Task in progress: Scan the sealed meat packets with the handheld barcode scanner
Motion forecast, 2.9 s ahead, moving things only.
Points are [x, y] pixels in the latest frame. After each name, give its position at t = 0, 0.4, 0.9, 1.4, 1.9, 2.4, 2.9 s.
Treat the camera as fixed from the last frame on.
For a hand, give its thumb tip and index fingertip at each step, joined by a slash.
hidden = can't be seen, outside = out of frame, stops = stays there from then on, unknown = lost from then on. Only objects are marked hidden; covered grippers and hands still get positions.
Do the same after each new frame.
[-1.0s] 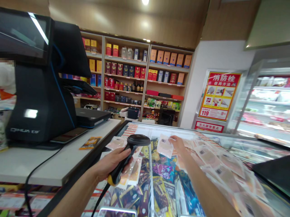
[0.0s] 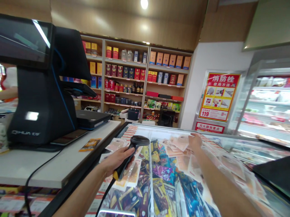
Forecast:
black and yellow barcode scanner: [130, 153] [122, 153] [104, 157] [95, 159] [122, 159] [139, 157] [136, 156]
sealed meat packet: [182, 143] [171, 145] hidden hidden hidden hidden hidden
sealed meat packet: [134, 151] [134, 151] [130, 149] [130, 149] [159, 140] [171, 139] [183, 140]
left hand: [135, 148]/[135, 155] [127, 146]/[127, 154] [110, 149]/[110, 160] [101, 153]/[102, 163] [127, 154]/[125, 163] [143, 153]/[141, 164] [140, 150]/[139, 159]
right hand: [190, 136]/[191, 135] [176, 137]/[176, 135] [136, 152]/[141, 144] [139, 151]/[141, 143] [163, 139]/[165, 132] [172, 138]/[174, 132] [185, 138]/[191, 131]

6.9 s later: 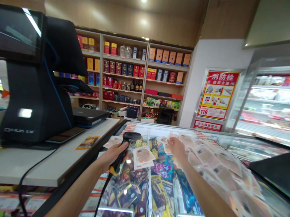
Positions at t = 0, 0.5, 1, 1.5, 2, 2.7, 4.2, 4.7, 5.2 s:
black and yellow barcode scanner: [123, 149] [118, 150] [124, 151] [136, 149] [137, 149] [138, 149] [134, 153] [127, 151] [89, 154]
sealed meat packet: [143, 156] [141, 156] [158, 142] [166, 140] [179, 133] [188, 141] [187, 142] [187, 142] hidden
sealed meat packet: [143, 163] [143, 163] [143, 163] [143, 163] [143, 163] [143, 163] hidden [158, 139] hidden
left hand: [128, 143]/[129, 151] [123, 145]/[124, 154] [128, 144]/[128, 154] [141, 143]/[139, 153] [143, 143]/[141, 152] [144, 143]/[142, 151] [139, 147]/[137, 159] [133, 145]/[131, 155] [96, 148]/[97, 158]
right hand: [169, 141]/[170, 141] [144, 156]/[150, 154] [162, 141]/[162, 140] [169, 140]/[170, 139] [182, 133]/[184, 133] [192, 140]/[197, 139] unknown

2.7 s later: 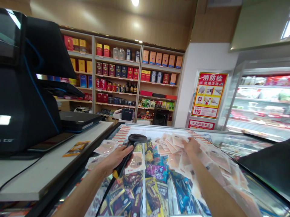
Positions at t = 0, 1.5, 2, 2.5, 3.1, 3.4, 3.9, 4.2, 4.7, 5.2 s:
black and yellow barcode scanner: [128, 153] [123, 157] [116, 155] [74, 162] [61, 169] [69, 168] [110, 158] [118, 156] [109, 156] [81, 159]
sealed meat packet: [135, 162] hidden [150, 141] hidden hidden hidden hidden hidden hidden hidden
sealed meat packet: [94, 163] [94, 163] [94, 163] [94, 163] [88, 164] [103, 158] [143, 142] [150, 142] [153, 143] hidden
left hand: [134, 146]/[133, 154] [128, 151]/[126, 163] [122, 148]/[120, 160] [82, 155]/[83, 166] [71, 158]/[70, 170] [77, 158]/[76, 171] [117, 152]/[115, 162] [124, 150]/[122, 159] [116, 150]/[115, 159] [87, 151]/[88, 161]

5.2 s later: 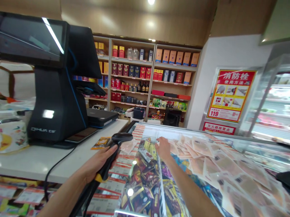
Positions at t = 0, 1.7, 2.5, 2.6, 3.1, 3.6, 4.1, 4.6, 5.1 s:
black and yellow barcode scanner: [113, 153] [135, 152] [143, 153] [139, 152] [119, 154] [94, 162] [95, 163] [132, 161] [161, 159]
sealed meat packet: [128, 146] [150, 155] [175, 145] [174, 144] [168, 145] hidden hidden hidden hidden
sealed meat packet: hidden [148, 160] [148, 160] [148, 160] [148, 160] [136, 158] [137, 163] [177, 152] [189, 151]
left hand: [118, 146]/[118, 156] [141, 145]/[140, 154] [148, 147]/[147, 156] [144, 146]/[143, 156] [125, 149]/[124, 159] [101, 155]/[101, 165] [104, 155]/[104, 165] [136, 154]/[135, 166] [166, 153]/[164, 163]
right hand: [157, 144]/[157, 141] [152, 154]/[152, 152] [177, 143]/[180, 138] [176, 142]/[180, 136] [173, 144]/[171, 144] [137, 155]/[145, 149] [138, 161]/[142, 153] [170, 147]/[171, 143] [180, 147]/[182, 143]

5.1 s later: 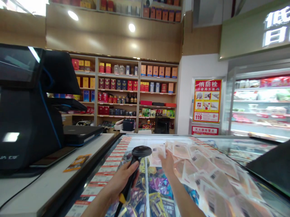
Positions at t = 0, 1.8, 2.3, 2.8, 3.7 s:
black and yellow barcode scanner: [134, 169] [164, 167] [164, 167] [184, 155] [199, 162]
sealed meat packet: [157, 155] hidden hidden hidden [116, 161]
right hand: [162, 154]/[164, 150] [162, 157]/[159, 163] [161, 157]/[160, 164] [181, 149]/[180, 154] [196, 155]/[195, 159]

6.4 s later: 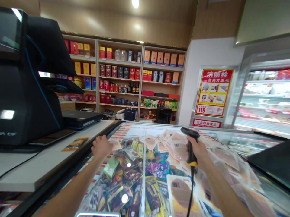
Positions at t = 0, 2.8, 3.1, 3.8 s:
black and yellow barcode scanner: [191, 144] [173, 148] [187, 148] [186, 149]
left hand: [112, 142]/[106, 137] [106, 148]/[101, 141] [119, 141]/[116, 134] [151, 144]/[148, 145]
right hand: [188, 137]/[188, 143] [170, 140]/[170, 147] [185, 140]/[185, 145] [183, 141]/[183, 148]

